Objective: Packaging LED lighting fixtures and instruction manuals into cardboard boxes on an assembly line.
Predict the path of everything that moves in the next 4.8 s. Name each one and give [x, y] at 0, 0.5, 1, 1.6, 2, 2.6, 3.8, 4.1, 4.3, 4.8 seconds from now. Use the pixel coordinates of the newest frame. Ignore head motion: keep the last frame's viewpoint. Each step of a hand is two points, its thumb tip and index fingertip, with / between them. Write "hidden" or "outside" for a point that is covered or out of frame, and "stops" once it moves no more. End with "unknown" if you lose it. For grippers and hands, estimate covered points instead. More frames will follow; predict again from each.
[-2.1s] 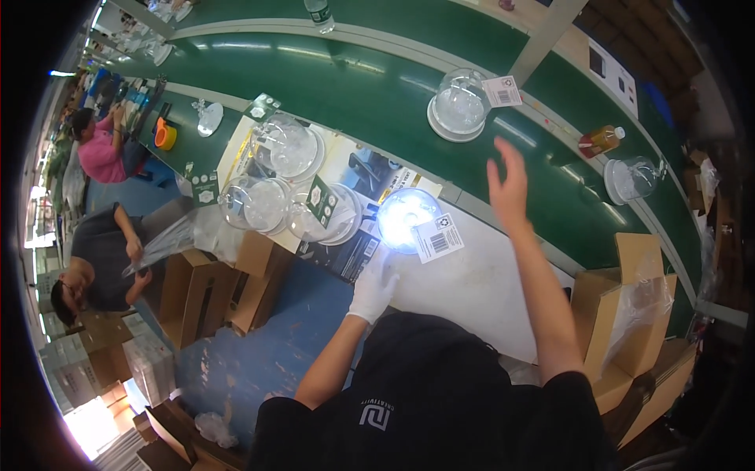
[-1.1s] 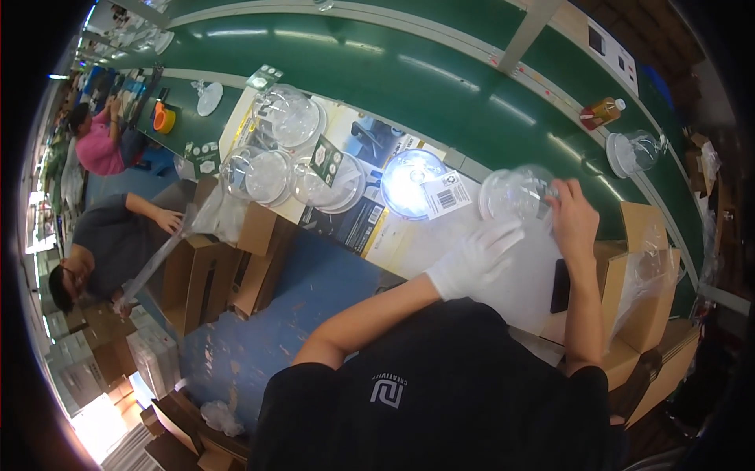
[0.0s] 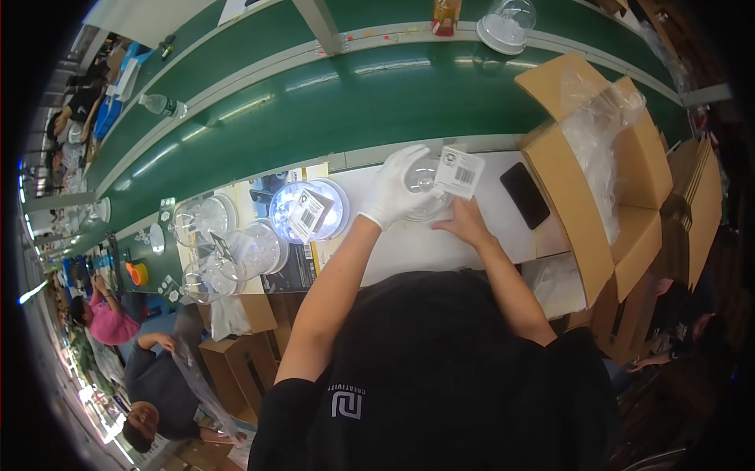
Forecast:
clear dome LED lamp with tag: [425, 188] [422, 187] [420, 190] [418, 199] [421, 199] [407, 205] [392, 201] [392, 196] stops
clear dome LED lamp with tag: [309, 211] [309, 211] [309, 211] [309, 211] [309, 211] [309, 211] [309, 211] [311, 211] [312, 209] [280, 186]
left hand: [437, 194]/[429, 154] [423, 229]/[389, 174] [411, 236]/[386, 197] [440, 243]/[451, 220] [460, 218]/[459, 199] [367, 255]/[367, 240] [306, 253]/[291, 242] [297, 210]/[290, 189] [298, 205]/[288, 194] [254, 165]/[245, 164]
right hand: [436, 222]/[447, 181] [447, 183]/[444, 166] [443, 207]/[440, 183] [442, 215]/[440, 188] [445, 214]/[439, 195] [419, 236]/[437, 190] [408, 229]/[422, 178] [409, 224]/[419, 172] stops

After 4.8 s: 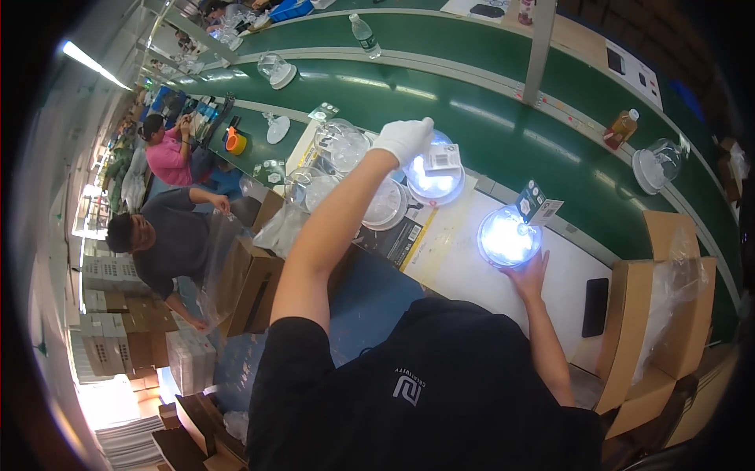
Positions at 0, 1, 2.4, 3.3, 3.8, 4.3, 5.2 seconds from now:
clear dome LED lamp with tag: [510, 238] [508, 235] [459, 181] stops
clear dome LED lamp with tag: [434, 168] [398, 143] [398, 143] [393, 143] [393, 153] stops
clear dome LED lamp with tag: [380, 204] [380, 204] [362, 216] [353, 212] stops
left hand: [431, 138]/[423, 132] [375, 151]/[366, 150] [346, 196]/[336, 200] [394, 139]/[389, 132] [395, 140]/[388, 135] [394, 134]/[384, 130] [284, 271]/[275, 276]
right hand: [501, 270]/[535, 237] [499, 267]/[535, 233] [510, 288]/[530, 258] [515, 308]/[535, 288] [521, 299]/[532, 287] [535, 296]/[528, 304] [537, 289]/[533, 299]

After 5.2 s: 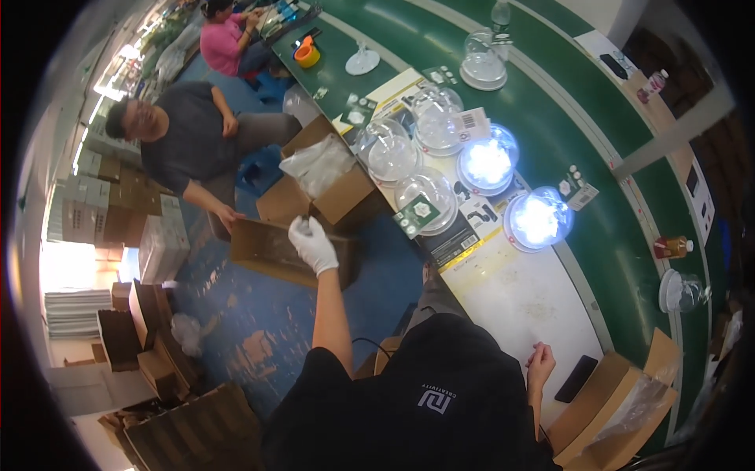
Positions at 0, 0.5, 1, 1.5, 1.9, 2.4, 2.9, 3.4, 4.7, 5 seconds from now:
clear dome LED lamp with tag: [484, 60] [484, 60] [484, 60] [484, 60] [484, 60] [484, 60] [484, 60] [553, 143] [721, 239] [703, 260]
long open cardboard box: [283, 253] [303, 253] [337, 273] [383, 341] [448, 339] [507, 401] [553, 368] [543, 338] [575, 414] [575, 414]
left hand: [316, 218]/[303, 220] [375, 265]/[366, 268] [320, 285]/[318, 287] [321, 375]/[321, 363] [357, 376]/[365, 355] [556, 374]/[533, 370] [633, 154]/[619, 139] [572, 130]/[581, 114] unknown
right hand: [541, 343]/[533, 349] [523, 350]/[519, 356] [497, 332]/[495, 333] [394, 436]/[384, 422] [424, 459]/[409, 464] [531, 438]/[534, 427] [612, 440]/[616, 436] [612, 432]/[618, 425] [693, 356]/[703, 312] [667, 366]/[671, 319]

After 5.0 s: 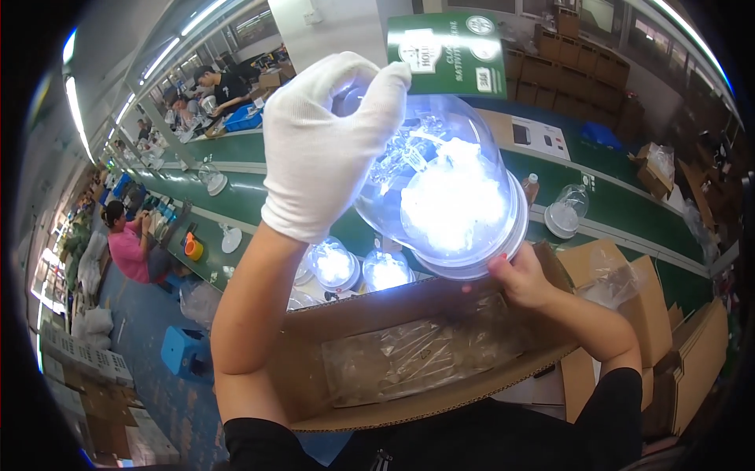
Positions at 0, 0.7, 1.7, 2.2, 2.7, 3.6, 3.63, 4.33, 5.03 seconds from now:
clear dome LED lamp with tag: [436, 186] [452, 215] [407, 251] [380, 310] [380, 343] [360, 374] [355, 375] [333, 367] [367, 356]
clear plastic liner bag: [422, 351] [422, 351] [422, 351] [422, 351] [422, 351] [422, 351] [422, 351] [439, 340] [431, 349]
left hand: [397, 73]/[387, 96] [431, 231]/[399, 160] [303, 229]/[290, 176] [293, 294]/[291, 279] [290, 349]/[269, 335] [300, 354]/[293, 357] [302, 351]/[294, 354] [313, 351]/[301, 349] [356, 330]/[347, 328]
right hand: [489, 262]/[467, 239] [517, 220]/[474, 224] [506, 232]/[464, 246] [481, 293]/[452, 308] [466, 331]/[438, 338] [425, 373]/[432, 359] [427, 378]/[439, 361] [410, 389]/[396, 391] [422, 370]/[414, 368]

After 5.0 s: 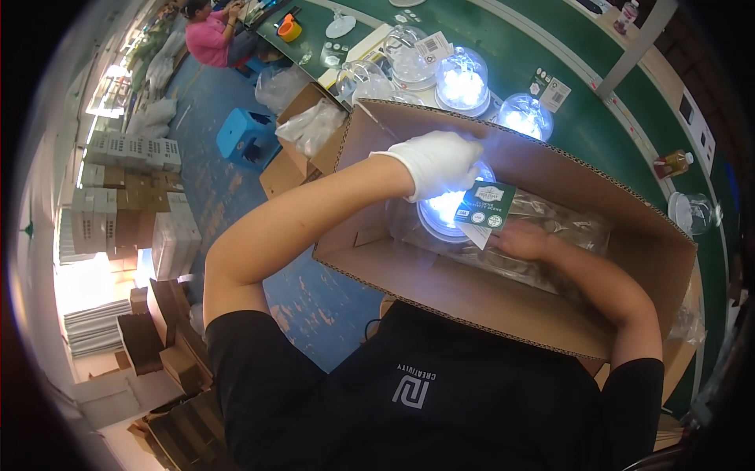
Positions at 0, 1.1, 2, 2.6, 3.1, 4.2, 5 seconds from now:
long open cardboard box: [495, 230] [495, 230] [495, 230] [495, 230] [495, 230] [495, 230] [573, 239]
clear plastic liner bag: [519, 235] [514, 237] [510, 234] [514, 238] [510, 237] [530, 230] [553, 249]
left hand: [475, 170]/[462, 163] [469, 185]/[463, 176] [456, 204]/[451, 188] [435, 214]/[442, 203] [427, 220]/[436, 208] [418, 219]/[429, 214] [619, 105]/[599, 107]
right hand: [497, 251]/[489, 243] [521, 260]/[506, 232] [528, 257]/[526, 242] [522, 259]/[521, 252] [517, 265]/[519, 255] [514, 258]/[508, 249] [608, 190]/[592, 179]

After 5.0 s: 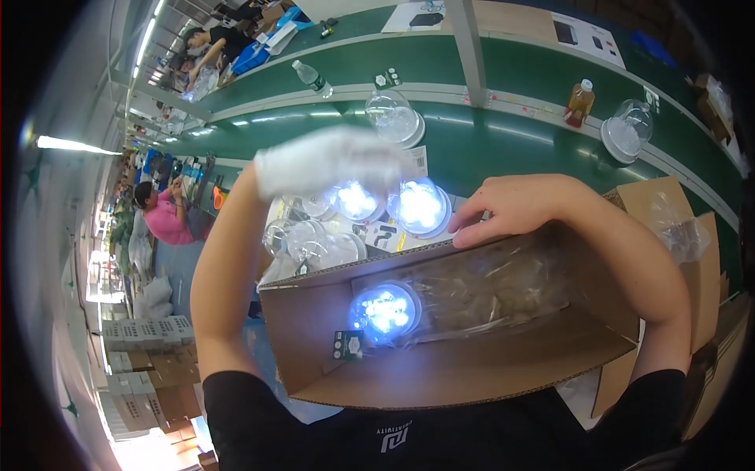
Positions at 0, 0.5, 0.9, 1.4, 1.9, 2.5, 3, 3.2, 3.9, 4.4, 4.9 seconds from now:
clear dome LED lamp with tag: [395, 119] [412, 122] [422, 106] [357, 33] [372, 246] [392, 189] [431, 196] [416, 213] [399, 215] [407, 207] [392, 211]
long open cardboard box: [448, 312] [480, 285] [478, 283] [440, 347] stops
left hand: [404, 175]/[412, 175] [401, 100]/[397, 92] [403, 76]/[393, 77] outside/[266, 7] [224, 153]/[191, 147] [264, 175]/[228, 126] [435, 227]/[387, 75] [410, 315]/[289, 243] [458, 267]/[487, 201] [369, 318]/[244, 293] [366, 309]/[305, 124]
right hand: [461, 245]/[458, 232] [450, 246]/[466, 244] [447, 232]/[472, 227] [442, 121]/[464, 59] [470, 101]/[428, 119] [503, 106]/[456, 114] [505, 112]/[464, 118] [510, 120]/[476, 130] [502, 119]/[463, 128] [497, 121]/[463, 135] [507, 129]/[473, 140]

